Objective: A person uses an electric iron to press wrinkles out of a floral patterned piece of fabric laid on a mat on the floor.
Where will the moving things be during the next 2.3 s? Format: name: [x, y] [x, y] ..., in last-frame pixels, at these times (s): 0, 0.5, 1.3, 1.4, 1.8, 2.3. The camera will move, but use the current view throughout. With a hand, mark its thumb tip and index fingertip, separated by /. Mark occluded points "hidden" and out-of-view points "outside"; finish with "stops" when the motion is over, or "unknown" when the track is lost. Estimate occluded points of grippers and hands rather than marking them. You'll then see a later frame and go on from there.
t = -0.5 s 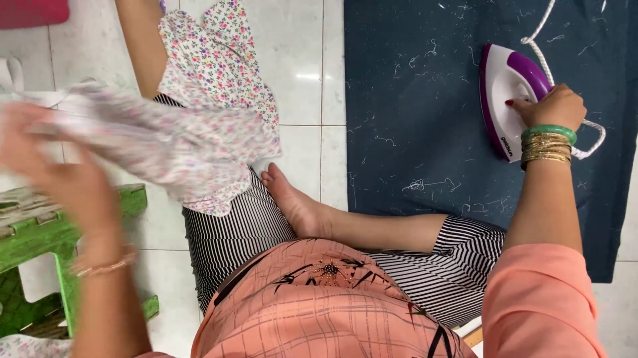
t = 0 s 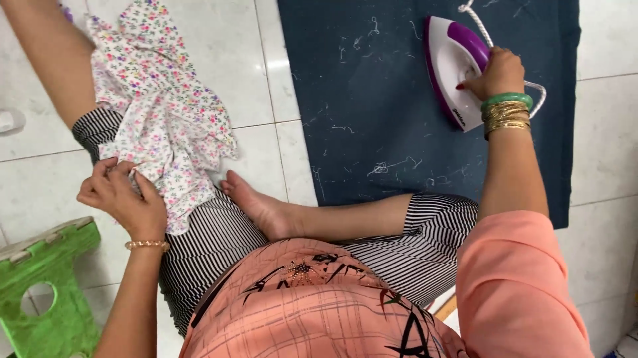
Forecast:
right hand: [463, 91]/[485, 58] [456, 82]/[487, 44] [454, 79]/[491, 40] [462, 84]/[490, 45] stops

